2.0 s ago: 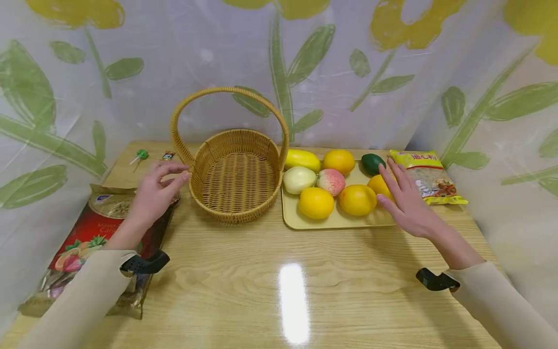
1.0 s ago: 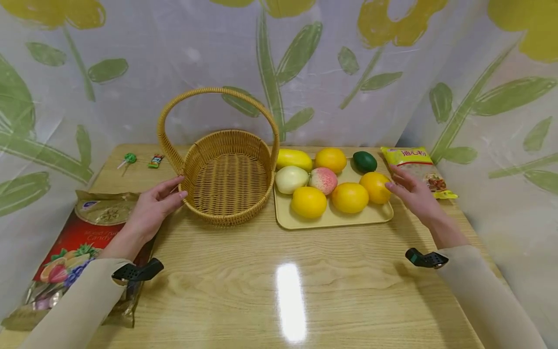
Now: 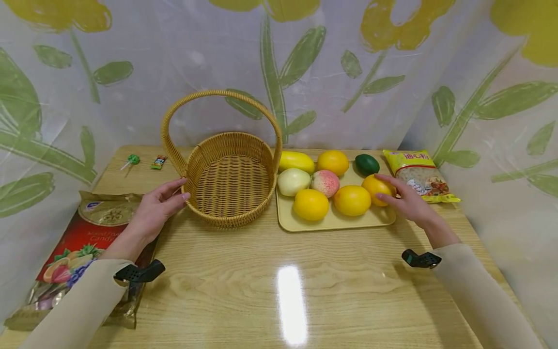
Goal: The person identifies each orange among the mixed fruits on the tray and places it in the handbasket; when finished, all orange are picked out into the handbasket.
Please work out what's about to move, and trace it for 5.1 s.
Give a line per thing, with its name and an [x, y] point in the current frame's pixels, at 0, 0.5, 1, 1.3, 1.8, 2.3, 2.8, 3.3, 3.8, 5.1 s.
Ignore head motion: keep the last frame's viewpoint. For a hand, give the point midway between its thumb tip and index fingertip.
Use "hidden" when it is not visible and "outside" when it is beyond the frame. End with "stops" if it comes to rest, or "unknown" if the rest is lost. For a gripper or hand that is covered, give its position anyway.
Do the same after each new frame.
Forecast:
orange: [378, 189] [380, 181] [364, 181] [355, 179] [324, 181] [263, 182] [239, 160] stops
right hand: [367, 185] [371, 175] [357, 173] [348, 170] [314, 171] [253, 170] [229, 150] [226, 150] [229, 152] [303, 185]

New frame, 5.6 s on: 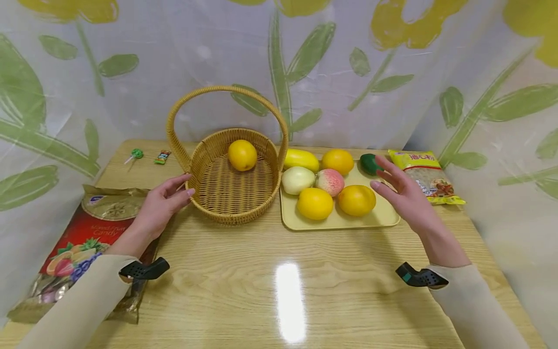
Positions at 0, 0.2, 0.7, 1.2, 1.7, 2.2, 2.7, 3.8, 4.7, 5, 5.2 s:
orange: [357, 201] [357, 201] [357, 201] [357, 201] [357, 200] [357, 201] [358, 202] [338, 179] [233, 163] [213, 164] [209, 165]
right hand: [364, 170] [362, 174] [349, 191] [347, 196] [348, 195] [348, 195] [350, 196] [329, 166] [223, 154] [206, 155] [202, 156]

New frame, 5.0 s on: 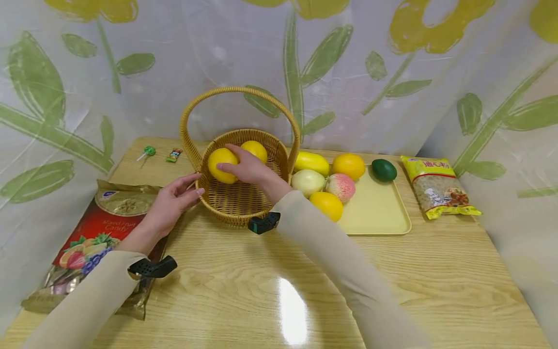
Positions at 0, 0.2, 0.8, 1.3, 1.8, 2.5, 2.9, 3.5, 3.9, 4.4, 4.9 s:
right hand: [217, 155] [213, 155] [213, 159] [214, 159] [217, 160] [300, 165] [341, 189] [334, 204] [322, 205] [317, 210] [314, 210]

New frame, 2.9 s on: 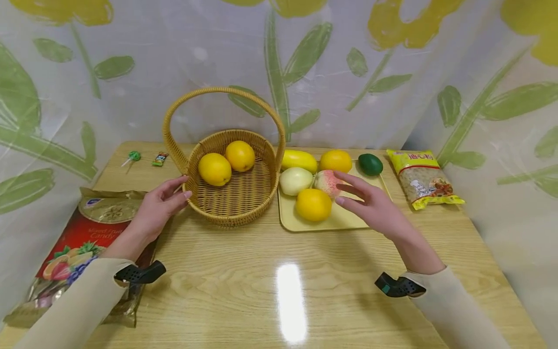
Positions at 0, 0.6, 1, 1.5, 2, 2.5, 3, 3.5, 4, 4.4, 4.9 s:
orange: [314, 205] [314, 205] [313, 205] [311, 210] [310, 213] [311, 212] [310, 212] [309, 215] [313, 200] [310, 176] [274, 168]
right hand: [328, 185] [322, 201] [311, 201] [306, 207] [303, 208] [304, 207] [301, 208] [297, 212] [304, 193] [301, 171] [263, 162]

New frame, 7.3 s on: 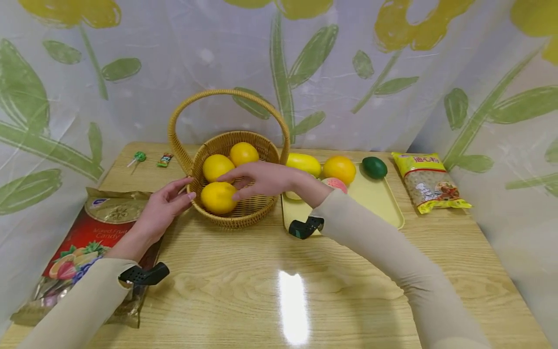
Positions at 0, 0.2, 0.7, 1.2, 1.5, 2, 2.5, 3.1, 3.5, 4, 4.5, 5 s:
orange: [339, 170] [339, 170] [339, 170] [339, 170] [339, 170] [339, 170] [340, 172] [352, 177] [360, 182] [360, 183] [361, 164] [333, 162]
right hand: [221, 189] [239, 185] [332, 157] [378, 153] [366, 159] [340, 162] [329, 166] [339, 169] [346, 174] [346, 175] [347, 157] [320, 154]

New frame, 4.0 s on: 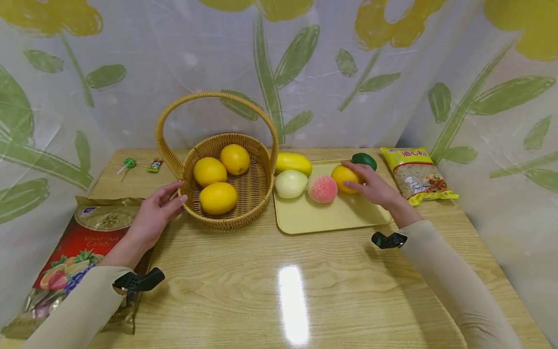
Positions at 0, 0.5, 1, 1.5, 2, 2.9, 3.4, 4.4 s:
orange: [347, 178] [346, 160] [316, 158] [273, 166] [246, 168] [241, 173] [241, 177] [240, 183]
right hand: [336, 172] [335, 154] [307, 152] [263, 160] [233, 161] [227, 168] [228, 172] [227, 178]

